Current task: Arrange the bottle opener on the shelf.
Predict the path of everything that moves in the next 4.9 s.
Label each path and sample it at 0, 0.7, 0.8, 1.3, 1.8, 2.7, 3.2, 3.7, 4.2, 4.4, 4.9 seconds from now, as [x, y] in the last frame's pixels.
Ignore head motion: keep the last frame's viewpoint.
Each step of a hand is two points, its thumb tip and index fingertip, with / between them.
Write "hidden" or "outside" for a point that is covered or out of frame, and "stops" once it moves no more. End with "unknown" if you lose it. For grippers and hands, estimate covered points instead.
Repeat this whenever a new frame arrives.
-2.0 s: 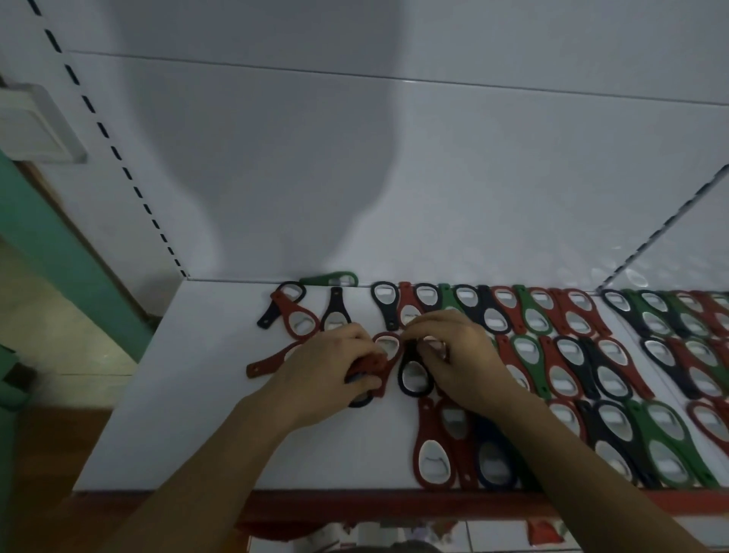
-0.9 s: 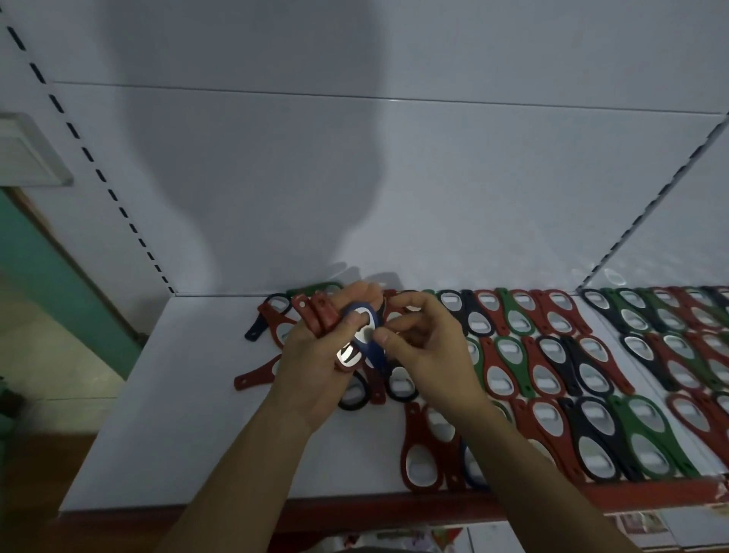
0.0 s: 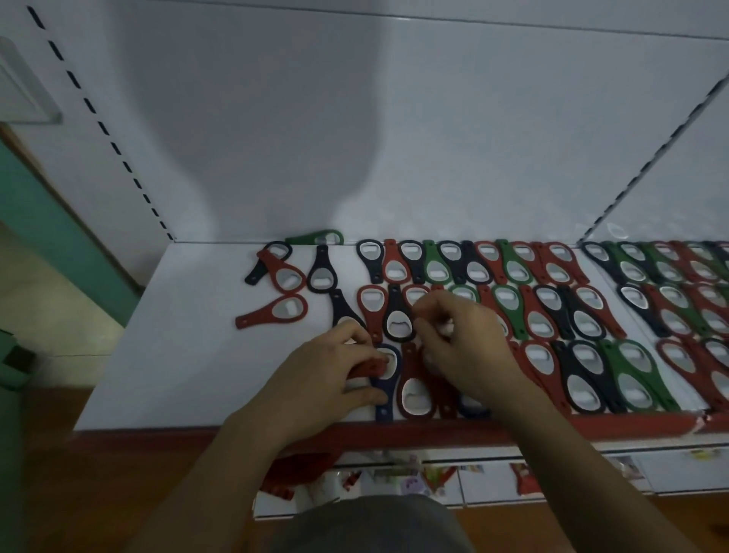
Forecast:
black bottle opener: [344, 314] [350, 332] [348, 331] hidden hidden hidden hidden hidden hidden hidden hidden
black bottle opener: [322, 271] [322, 271] [322, 271] [320, 276] [323, 252] [307, 209] [297, 180] [334, 239] [344, 263] [353, 264] [353, 263]
red bottle opener: [282, 274] [282, 274] [282, 274] [282, 274] [274, 269] [263, 265] hidden hidden hidden hidden hidden
dark navy bottle opener: [270, 258] [270, 258] [270, 258] [270, 258] [277, 252] [253, 282] [251, 263] hidden hidden hidden [322, 278]
green bottle opener: [319, 237] [319, 237] [319, 237] [319, 237] [319, 237] [305, 240] [267, 196] [265, 250] [293, 245] [305, 243] [336, 237]
red bottle opener: hidden hidden hidden hidden hidden [247, 229] [228, 204] [241, 212] [267, 218] [278, 220] [305, 225]
red bottle opener: [367, 367] [342, 319] [342, 315] [252, 239] [262, 244] [234, 233] [210, 223] [231, 217] [334, 263] [342, 262] [286, 229]
left hand: [390, 392]/[386, 358] [334, 326]/[362, 308] [336, 333]/[353, 316] [257, 254]/[263, 226] [285, 275]/[258, 269] [270, 246]/[271, 242] [241, 196]/[261, 206] [274, 220]/[270, 225] [345, 276]/[344, 257] [352, 276]/[355, 261] [332, 238]/[338, 223]
right hand: [417, 321]/[416, 311] [417, 307]/[413, 291] [410, 296]/[406, 283] [333, 273]/[302, 263] [329, 260]/[325, 247] [340, 240]/[329, 233] [290, 189]/[298, 201] [341, 236]/[331, 236] [396, 252]/[381, 234] [390, 261]/[382, 240] [344, 253]/[342, 235]

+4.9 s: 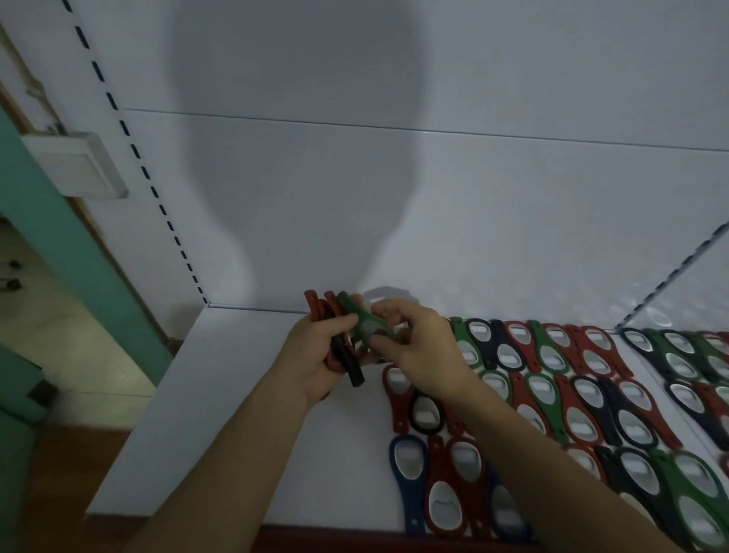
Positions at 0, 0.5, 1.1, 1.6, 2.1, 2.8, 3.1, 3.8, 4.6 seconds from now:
red bottle opener: hidden hidden hidden hidden hidden [368, 457] [372, 478] [380, 494] [379, 494]
green bottle opener: [364, 320] [377, 349] [365, 405] [375, 412] [373, 403] stops
red bottle opener: [294, 400] [294, 400] [294, 400] [294, 400] [294, 400] [294, 400] [294, 400] [294, 400] [308, 342]
red bottle opener: [334, 304] [335, 329] hidden hidden [369, 358] hidden hidden hidden hidden
red bottle opener: [316, 308] [319, 329] [349, 347] [363, 377] [354, 352] [323, 397] [341, 452] [368, 468] [309, 327]
left hand: [360, 319]/[367, 303] [350, 333]/[350, 338] [364, 369]/[358, 366] [376, 412]/[361, 400] [374, 379]/[375, 368] [347, 415]/[347, 411] [369, 489]/[357, 456] [390, 502]/[384, 478] [319, 339]/[311, 341]
right hand: [371, 335]/[370, 317] [396, 336]/[392, 340] [435, 352]/[429, 355] [415, 361]/[416, 333] [417, 353]/[417, 326] [363, 412]/[369, 409] [374, 424]/[369, 414] [407, 407]/[402, 379] [386, 333]/[381, 326]

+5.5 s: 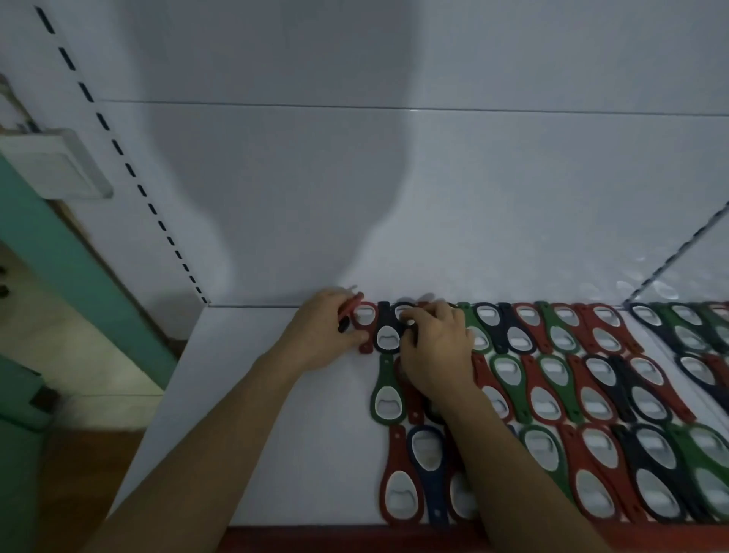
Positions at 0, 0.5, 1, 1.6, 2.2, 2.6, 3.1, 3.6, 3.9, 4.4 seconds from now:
black bottle opener: hidden [344, 347] hidden hidden [364, 402] [361, 479] [367, 471] stops
dark navy bottle opener: hidden [374, 328] [363, 384] stops
red bottle opener: hidden [309, 316] hidden hidden [299, 358] [312, 363] [330, 370] [347, 377] [369, 340] [335, 336]
red bottle opener: [347, 307] [297, 317] [338, 377] [339, 368] [288, 362] [338, 436] [348, 459] [332, 371] [315, 349] [315, 342]
left hand: [365, 331]/[358, 300] [339, 323]/[341, 299] [360, 389]/[355, 357] [358, 376]/[357, 352] [315, 359]/[333, 348] [364, 457]/[360, 435] [367, 484]/[379, 449] [354, 396]/[377, 374] [329, 350]/[341, 360] [332, 356]/[327, 331]
right hand: [412, 331]/[408, 312] [377, 332]/[377, 330] [385, 342]/[395, 337] [403, 349]/[409, 320] [367, 402]/[368, 376] [353, 449]/[366, 425] [391, 383]/[395, 355] [384, 358]/[377, 336] [381, 311]/[385, 332] [358, 288]/[369, 308]

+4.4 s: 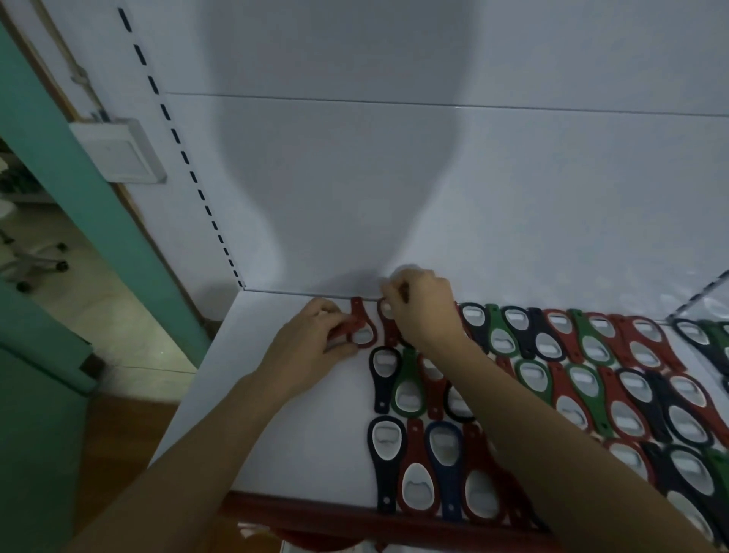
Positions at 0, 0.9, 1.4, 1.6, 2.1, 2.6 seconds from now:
red bottle opener: [342, 330] [348, 358] [354, 382] stops
left hand: [357, 345]/[354, 321] [336, 355]/[347, 347] [352, 372]/[340, 366] [357, 398]/[353, 362] [358, 402]/[357, 376] [358, 397]/[357, 380]
right hand: [387, 281]/[396, 301] [409, 320]/[408, 303] [422, 337]/[426, 319] [424, 360]/[430, 324] stops

